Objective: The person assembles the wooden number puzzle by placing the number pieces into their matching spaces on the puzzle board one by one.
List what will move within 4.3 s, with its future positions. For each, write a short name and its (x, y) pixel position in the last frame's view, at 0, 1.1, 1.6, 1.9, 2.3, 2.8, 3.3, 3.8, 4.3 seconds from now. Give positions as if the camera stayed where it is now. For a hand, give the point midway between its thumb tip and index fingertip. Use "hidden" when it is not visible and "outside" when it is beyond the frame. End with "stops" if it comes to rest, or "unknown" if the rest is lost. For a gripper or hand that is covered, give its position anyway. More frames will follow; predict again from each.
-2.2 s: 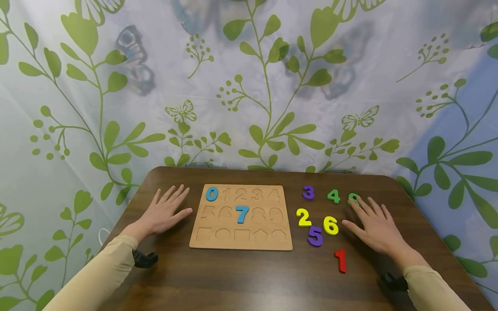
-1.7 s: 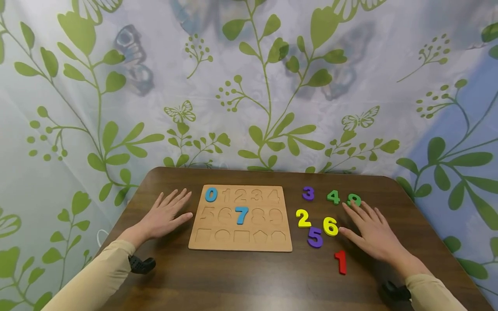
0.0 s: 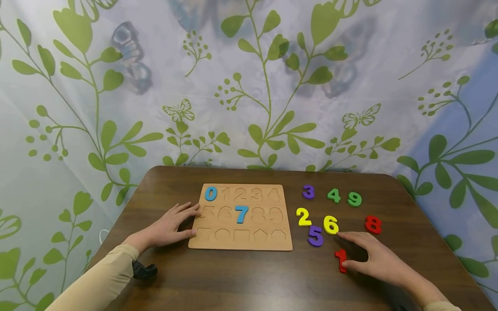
red wooden number 1: (342, 260) (342, 260) (342, 259) (342, 259) (342, 259) (342, 258) (341, 255) (313, 217) (278, 195)
right hand: (344, 249) (343, 261) (346, 262) (347, 262) (347, 262) (347, 262) (345, 258) (318, 221) (283, 197)

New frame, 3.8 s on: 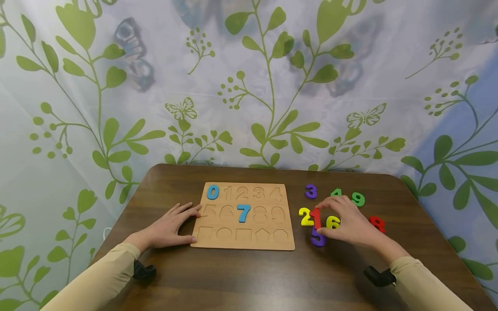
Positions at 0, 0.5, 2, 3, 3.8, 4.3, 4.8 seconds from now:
red wooden number 1: (316, 218) (281, 195) (243, 188) (230, 191) (229, 191) stops
right hand: (321, 221) (286, 197) (248, 190) (233, 193) (232, 193) (233, 191) (262, 182)

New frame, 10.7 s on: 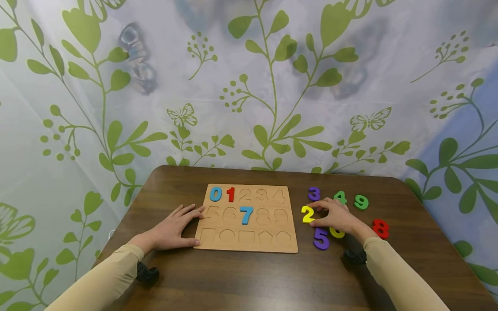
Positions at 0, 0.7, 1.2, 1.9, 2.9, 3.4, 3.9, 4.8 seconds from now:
yellow wooden number 2: (307, 214) (308, 214) (307, 210) (278, 197) (251, 194) (246, 194) stops
right hand: (313, 215) (313, 216) (312, 212) (284, 200) (255, 195) (251, 196) stops

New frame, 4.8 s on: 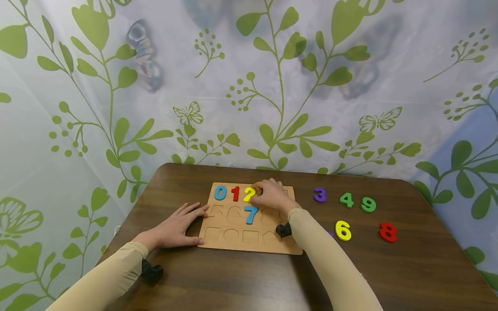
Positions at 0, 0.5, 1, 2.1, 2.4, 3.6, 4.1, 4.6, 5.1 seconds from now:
purple wooden number 3: (320, 195) (320, 195) (320, 195) (320, 195) (320, 195) (320, 195) (319, 195) (304, 192) (285, 193)
right hand: (254, 195) (276, 181) (313, 180) (330, 195) (327, 196) (325, 196) (323, 195) (308, 193) (289, 195)

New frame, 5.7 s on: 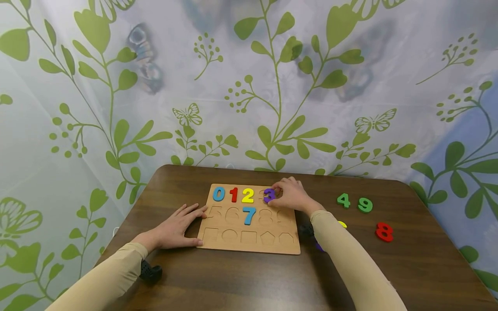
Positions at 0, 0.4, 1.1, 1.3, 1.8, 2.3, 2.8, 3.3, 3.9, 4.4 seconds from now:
right hand: (273, 197) (271, 198) (269, 198) (269, 198) (269, 198) (283, 185) (312, 181) (332, 188) (352, 202) (352, 201)

